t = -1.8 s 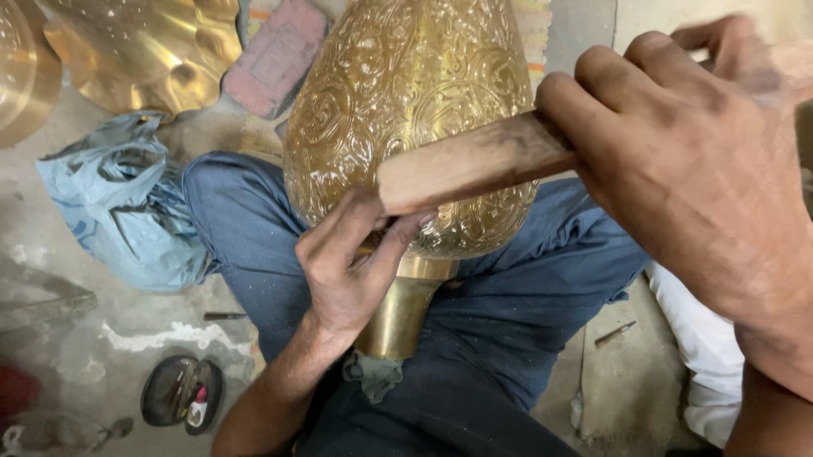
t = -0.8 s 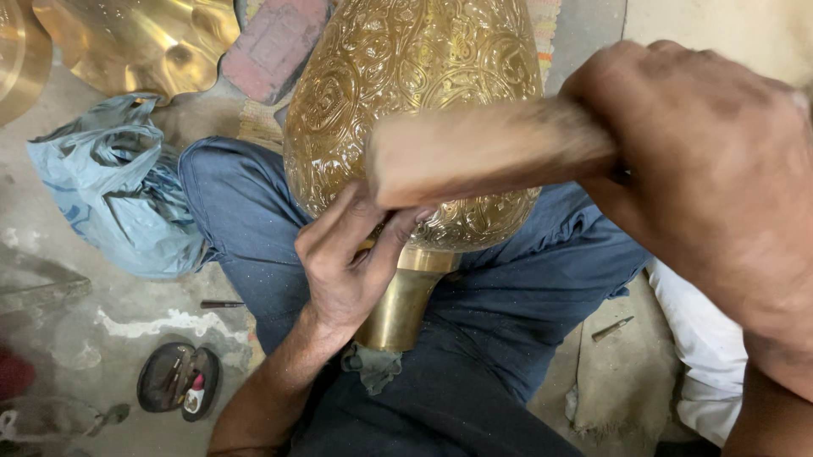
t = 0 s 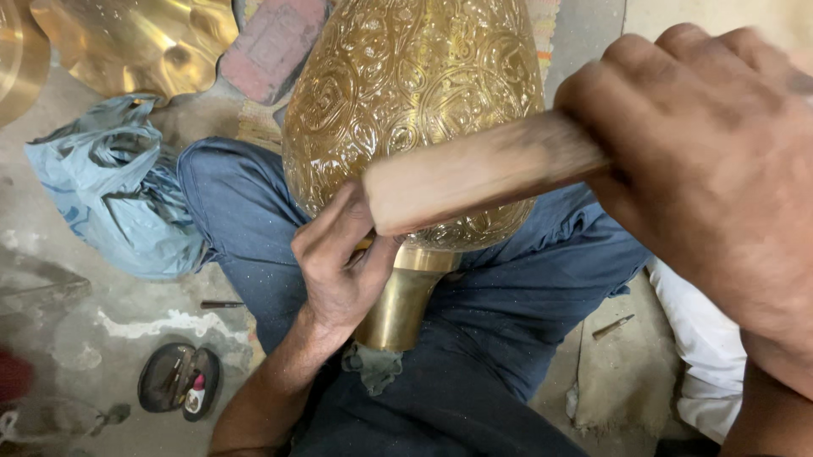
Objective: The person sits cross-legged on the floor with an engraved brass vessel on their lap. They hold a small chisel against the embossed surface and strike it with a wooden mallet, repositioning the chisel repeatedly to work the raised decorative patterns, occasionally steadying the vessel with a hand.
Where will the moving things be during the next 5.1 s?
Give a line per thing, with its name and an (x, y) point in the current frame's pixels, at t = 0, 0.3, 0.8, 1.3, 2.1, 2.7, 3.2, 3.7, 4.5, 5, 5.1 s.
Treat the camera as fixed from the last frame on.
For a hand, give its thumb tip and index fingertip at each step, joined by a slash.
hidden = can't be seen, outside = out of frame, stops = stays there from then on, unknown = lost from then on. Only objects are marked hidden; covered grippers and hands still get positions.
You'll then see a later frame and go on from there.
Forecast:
wooden mallet stick: (594, 140) (596, 136) (601, 119) (595, 124) (598, 122) (596, 135) (593, 138) (595, 122) stops
left hand: (404, 212)/(393, 187) (413, 214)/(398, 190) (424, 211)/(414, 183) (422, 203)/(401, 188) (421, 206)/(406, 184) (396, 210)/(385, 176) (407, 208)/(399, 184) (407, 204)/(400, 177) (421, 201)/(409, 180) stops
right hand: (573, 147)/(582, 104) (579, 155)/(583, 108) (588, 133)/(587, 85) (580, 128)/(585, 89) (572, 142)/(584, 92) (574, 145)/(575, 106) (577, 139)/(590, 102) (574, 138)/(568, 80) (580, 115)/(592, 80) (584, 134)/(589, 89) (586, 138)/(591, 96)

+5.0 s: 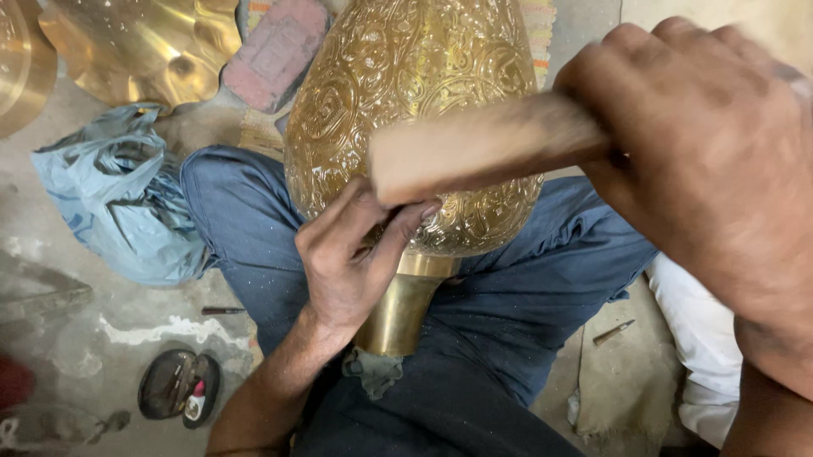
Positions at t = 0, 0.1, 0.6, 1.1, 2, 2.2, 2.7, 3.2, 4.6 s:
left hand: (423, 209)/(410, 195) (425, 211)/(413, 190) (418, 207)/(404, 187) (411, 206)/(399, 189) (426, 206)/(417, 185) (420, 203)/(405, 188) (425, 200)/(407, 174) (424, 205)/(410, 188) (423, 206)/(407, 180)
right hand: (580, 142)/(584, 99) (582, 146)/(586, 105) (577, 139)/(578, 96) (572, 146)/(576, 102) (582, 126)/(589, 87) (584, 144)/(585, 100) (582, 134)/(592, 90) (581, 135)/(586, 87) (582, 126)/(580, 82)

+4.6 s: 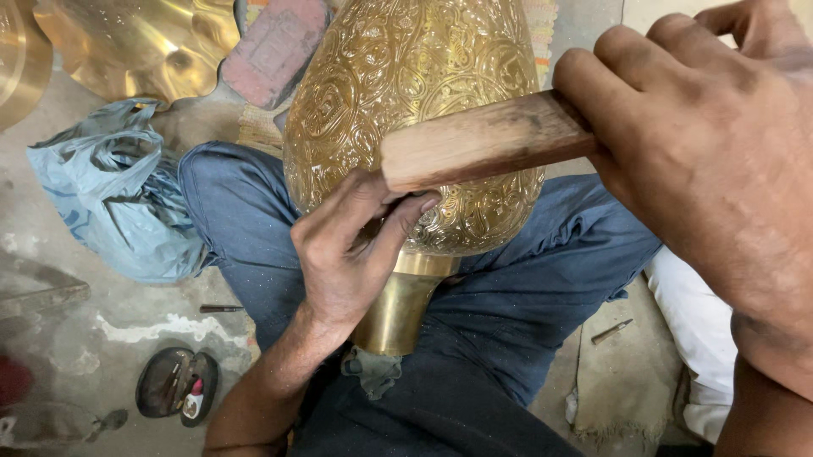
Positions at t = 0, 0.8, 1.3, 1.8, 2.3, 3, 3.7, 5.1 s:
engraved brass vase: (413, 136) (413, 136) (413, 136) (413, 136) (419, 126) (418, 127) (417, 123) (412, 119)
wooden mallet stick: (594, 118) (597, 110) (604, 100) (621, 66) (575, 113) (569, 109) (538, 100) (542, 118)
small metal chisel: hidden (414, 189) (410, 181) (213, 96) hidden hidden (286, 103) hidden
left hand: (422, 205)/(406, 179) (418, 197)/(407, 171) (420, 200)/(399, 170) (230, 80)/(219, 75) (362, 98)/(370, 104) (320, 83)/(345, 85) (295, 99)/(305, 97) (302, 95)/(314, 92)
right hand: (583, 125)/(582, 81) (557, 124)/(566, 75) (554, 124)/(578, 72) (571, 83)/(602, 79) (541, 105)/(534, 104) (538, 104)/(550, 103) (497, 101)/(487, 99) (520, 106)/(513, 98)

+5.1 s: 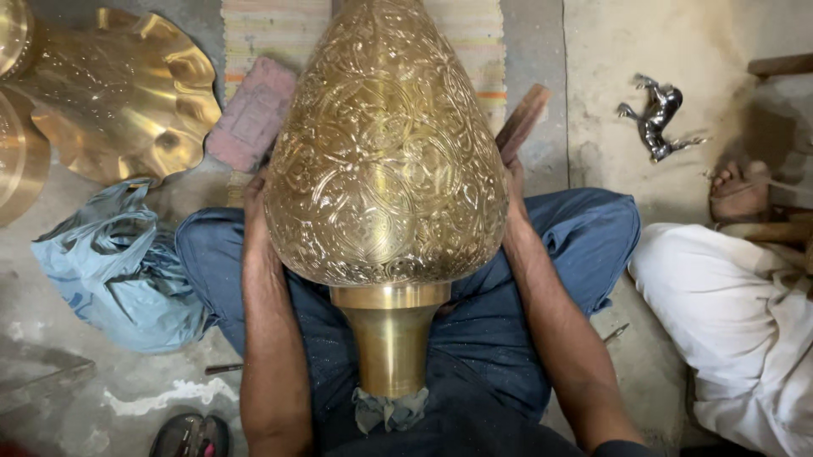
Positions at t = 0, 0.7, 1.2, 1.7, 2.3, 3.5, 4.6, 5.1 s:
engraved brass vase: (386, 161) (401, 165) (405, 157) (401, 155) (393, 167) (393, 161) (395, 165) (373, 168)
wooden mallet stick: (509, 142) (509, 108) (522, 106) (515, 100) (515, 127) (514, 123) (509, 183) (495, 180)
small metal chisel: hidden (266, 140) (269, 156) hidden hidden hidden (360, 194) (231, 153)
left hand: (283, 151)/(295, 147) (277, 140)/(290, 150) (276, 151)/(290, 157) (290, 146)/(308, 148) (285, 159)/(308, 153) (273, 152)/(291, 151) (371, 216)/(362, 200) (242, 151)/(247, 152)
right hand: (487, 134)/(480, 127) (485, 144)/(464, 140) (486, 132)/(464, 127) (486, 117)/(462, 111) (493, 133)/(492, 122) (504, 121)/(480, 120) (504, 215)/(520, 164) (495, 147)/(473, 152)

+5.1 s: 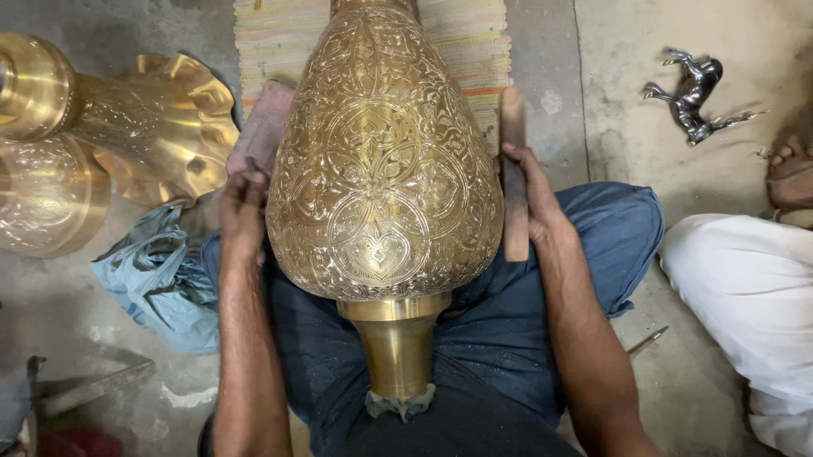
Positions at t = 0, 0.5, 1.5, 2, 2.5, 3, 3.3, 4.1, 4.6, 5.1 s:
wooden mallet stick: (514, 175) (532, 177) (506, 132) (491, 50) (496, 67) (506, 52) (509, 36) (504, 54) (507, 42) (521, 28)
small metal chisel: (253, 169) (284, 167) (394, 159) (385, 161) (390, 174) (385, 162) (385, 162) (390, 160) (394, 160) (398, 160)
left hand: (262, 166)/(268, 167) (301, 185)/(322, 180) (409, 174)/(391, 141) (406, 179)/(380, 153) (404, 180)/(379, 163) (404, 176)/(378, 154) (405, 179)/(378, 152) (405, 175)/(383, 149) (409, 177)/(382, 144) (413, 178)/(387, 143)
right hand: (511, 141)/(490, 148) (518, 162)/(497, 164) (504, 148)/(489, 99) (496, 75)/(464, 23) (505, 80)/(492, 28) (516, 67)/(520, 27) (518, 72)/(521, 26) (526, 77)/(521, 35) (529, 88)/(534, 47) (524, 93)/(516, 42)

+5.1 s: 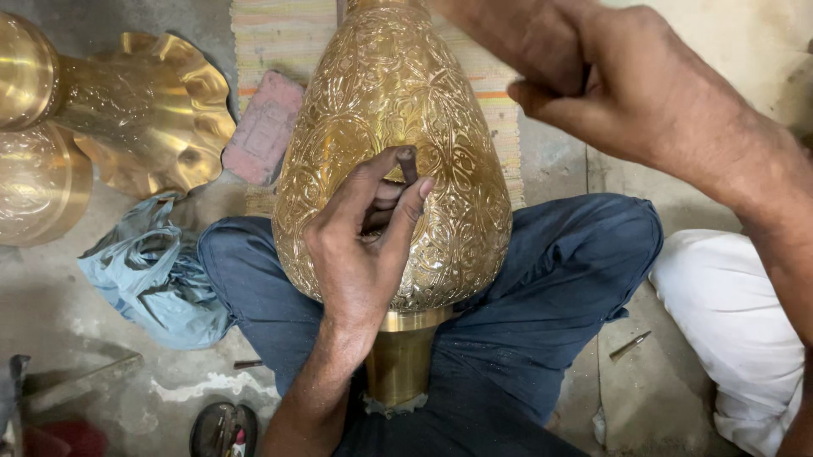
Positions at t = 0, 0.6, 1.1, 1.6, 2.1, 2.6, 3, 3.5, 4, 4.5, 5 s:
wooden mallet stick: (540, 44) (527, 91) (527, 89) (544, 65) (536, 95) (531, 128) (553, 85) (536, 132) (545, 129) stops
small metal chisel: (409, 170) (411, 171) (416, 175) (419, 175) (421, 174) (423, 187) (426, 180) (429, 183) (426, 174) stops
left hand: (423, 189)/(399, 152) (425, 189)/(402, 155) (427, 198)/(404, 159) (432, 200)/(413, 157) (434, 200)/(414, 161) (435, 203)/(412, 165) (436, 204)/(416, 165) (437, 202)/(417, 164) (436, 191)/(424, 144) (435, 196)/(422, 145) (434, 201)/(423, 149)
right hand: (538, 109)/(534, 59) (536, 108)/(538, 61) (538, 125)/(554, 80) (535, 138)/(540, 102) (547, 135)/(552, 95) (552, 135)/(560, 106) (548, 146)/(547, 105) (547, 142)/(553, 103) (558, 142)/(564, 107) (551, 137)/(567, 109) (539, 148)/(565, 119)

